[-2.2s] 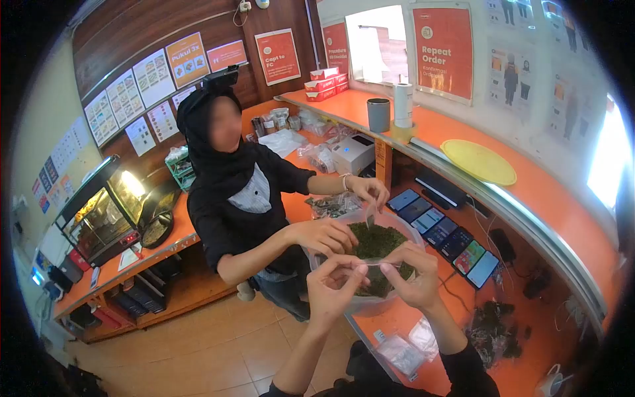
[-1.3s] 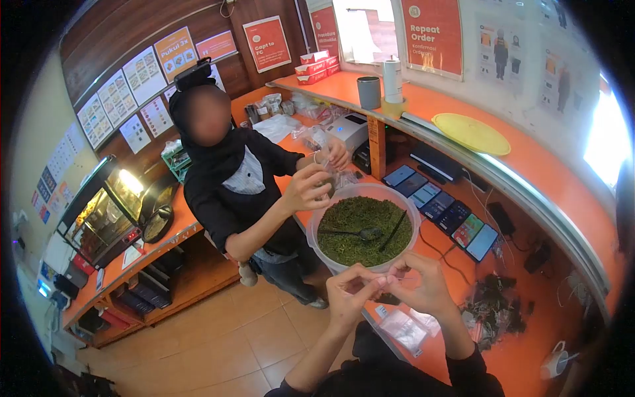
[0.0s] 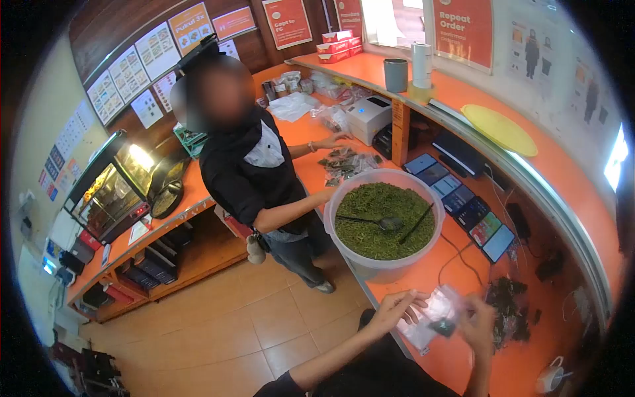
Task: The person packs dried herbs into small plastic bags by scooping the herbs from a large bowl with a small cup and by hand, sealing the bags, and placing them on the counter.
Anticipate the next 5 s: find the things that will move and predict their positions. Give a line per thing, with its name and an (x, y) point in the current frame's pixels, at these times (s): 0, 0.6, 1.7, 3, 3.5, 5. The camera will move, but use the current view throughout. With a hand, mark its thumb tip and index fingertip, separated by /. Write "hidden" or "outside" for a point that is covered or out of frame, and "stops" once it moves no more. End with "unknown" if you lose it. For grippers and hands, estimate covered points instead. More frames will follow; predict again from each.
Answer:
small clear zip bag: hidden hidden (436, 306) (420, 307) (412, 314) (401, 313)
left hand: (413, 292)/(425, 298) (395, 304)/(405, 309) (402, 307)/(410, 311) (414, 302)/(412, 300) (412, 318)/(408, 320) (390, 321)/(386, 316)
right hand: (459, 307)/(461, 308) (440, 322)/(441, 321) (441, 307)/(441, 303) (422, 309)/(426, 307) (412, 318)/(417, 319) (412, 313)/(417, 307)

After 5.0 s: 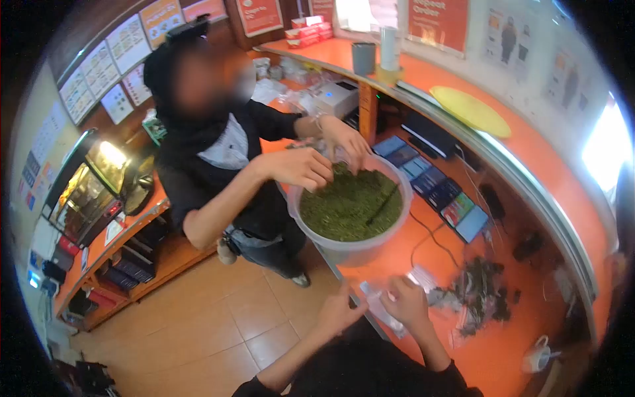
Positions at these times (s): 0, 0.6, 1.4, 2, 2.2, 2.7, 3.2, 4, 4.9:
small clear zip bag: (373, 296) (372, 292) (344, 287) (289, 239) (313, 201) (354, 191) (329, 188) (342, 224) (424, 281)
black plastic spoon: (383, 204) (383, 204) (375, 214) (376, 210) (380, 208) (366, 176) (367, 207) hidden (369, 210)
left hand: (363, 304)/(358, 300) (362, 299)/(361, 289) (358, 294)/(343, 268) (313, 251)/(282, 215) (330, 213)/(311, 175) (363, 203)/(350, 175) (345, 193)/(323, 167) (328, 217)/(325, 212) (394, 272)/(395, 265)
right hand: (385, 295)/(390, 290) (388, 283)/(390, 282) (386, 208)/(383, 202) (382, 203)/(384, 204) (387, 201)/(388, 202) (376, 174)/(381, 169) (371, 219)/(369, 208) (350, 215)/(354, 215) (440, 281)/(447, 285)

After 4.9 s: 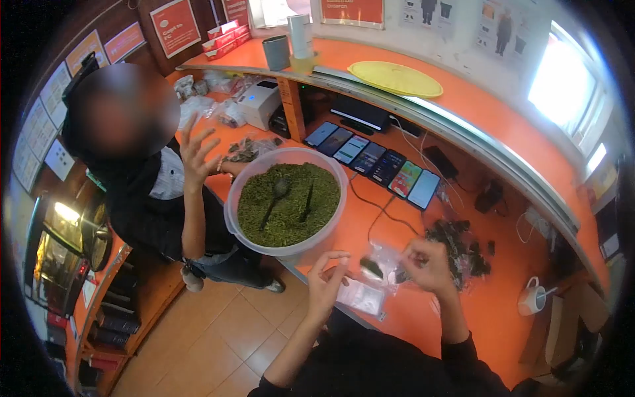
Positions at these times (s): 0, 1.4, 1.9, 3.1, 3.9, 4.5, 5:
small clear zip bag: hidden (344, 285) (347, 292) (295, 290) (194, 253) (283, 192) (263, 194)
black plastic spoon: (307, 202) (307, 202) (307, 202) (307, 202) (305, 197) (289, 174) (302, 198)
left hand: (347, 262)/(347, 255) (340, 274)/(340, 271) (345, 298)/(345, 301) (313, 290)/(290, 268) (210, 252)/(172, 231) (297, 200)/(275, 173) (271, 193)/(252, 171)
right hand: (397, 260)/(406, 261) (351, 292)/(353, 291) (349, 296)/(354, 295) (295, 204)/(288, 197) (306, 186)/(312, 188) (299, 158)/(307, 158) (312, 211)/(311, 200)

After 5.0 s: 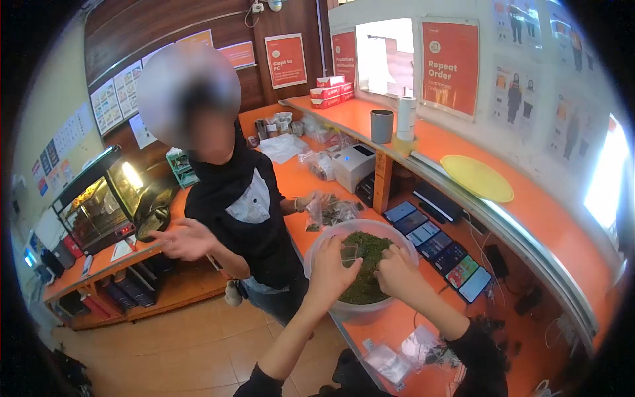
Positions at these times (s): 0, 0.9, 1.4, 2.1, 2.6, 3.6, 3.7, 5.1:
small clear zip bag: (349, 255) (360, 298) (374, 311) (378, 326) (377, 331) (403, 347) (421, 344) hidden
left hand: (356, 257)/(347, 233) (351, 286)/(347, 285) (359, 301)/(356, 296) (366, 316)/(365, 310) (372, 320)/(372, 319) (389, 334)/(390, 330) (389, 334)/(389, 327) (387, 334)/(381, 332)
right hand: (381, 281)/(383, 272) (367, 287)/(372, 286) (395, 302)/(400, 297) (389, 315)/(392, 312) (380, 330)/(389, 322) (423, 348)/(426, 346) (442, 343)/(447, 340) (393, 349)/(396, 348)

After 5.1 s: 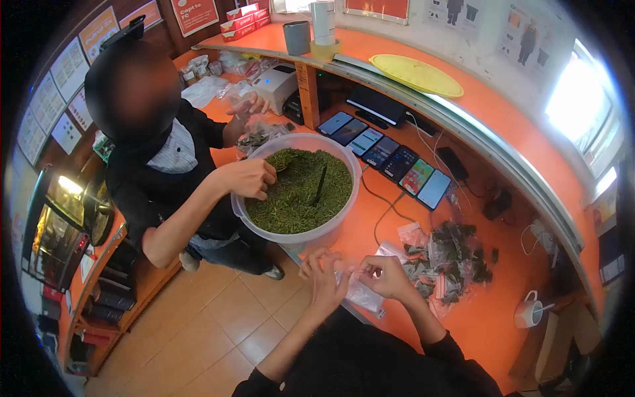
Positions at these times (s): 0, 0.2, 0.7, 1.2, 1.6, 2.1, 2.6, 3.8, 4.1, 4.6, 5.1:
small clear zip bag: (349, 273) (355, 275) (352, 269) (331, 283) (296, 278) (255, 275) (209, 226) (264, 172) (269, 180) (287, 217) (303, 259)
black plastic spoon: (319, 186) (319, 186) (319, 186) (319, 186) (318, 193) (317, 209) (313, 204) (314, 193) (315, 194) (318, 197) (321, 199)
left hand: (345, 261)/(338, 260) (355, 274)/(351, 274) (340, 273)/(333, 258) (337, 284)/(324, 255) (312, 282)/(287, 257) (272, 277)/(247, 259) (229, 229)/(196, 206) (276, 178)/(258, 155) (293, 186)/(270, 160) (265, 207)/(261, 202) (294, 248)/(292, 243)
right hand: (358, 276)/(361, 274) (355, 277)/(359, 277) (359, 263)/(362, 260) (338, 274)/(345, 272) (328, 187)/(322, 183) (320, 206)/(323, 205) (312, 206)/(314, 206) (322, 191)/(324, 186) (291, 186)/(293, 172) (304, 197)/(307, 193) (308, 243)/(314, 241)

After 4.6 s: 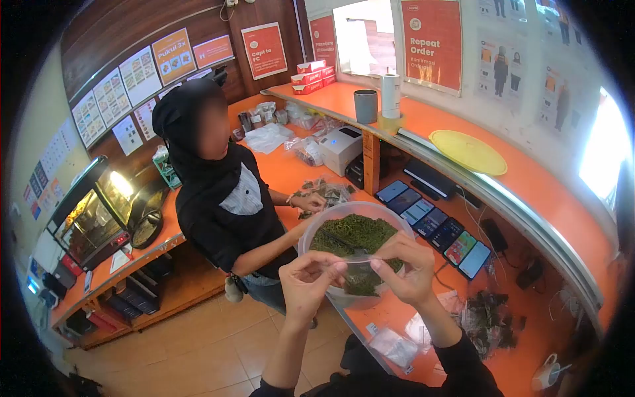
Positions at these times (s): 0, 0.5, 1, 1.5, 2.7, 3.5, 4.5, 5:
small clear zip bag: (358, 275) (366, 308) (407, 329) hidden hidden hidden hidden hidden
small clear zip bag: hidden hidden hidden hidden (388, 339) (381, 339) (341, 335) (315, 333)
black plastic spoon: (377, 260) (378, 263) (378, 263) (378, 263) (378, 263) (378, 263) (360, 249) (380, 264)
left hand: (341, 264)/(338, 260) (360, 299)/(359, 295) (391, 323)/(391, 322) (389, 312)/(385, 328) (388, 331)/(382, 326) (389, 349)/(383, 319) (331, 328)/(333, 334) (312, 327)/(313, 329)
right hand: (375, 261)/(377, 259) (373, 297)/(379, 295) (421, 326)/(426, 321) (424, 325)/(431, 322) (390, 342)/(394, 341) (391, 330)/(391, 326) (375, 245)/(370, 243) (382, 263)/(379, 262)

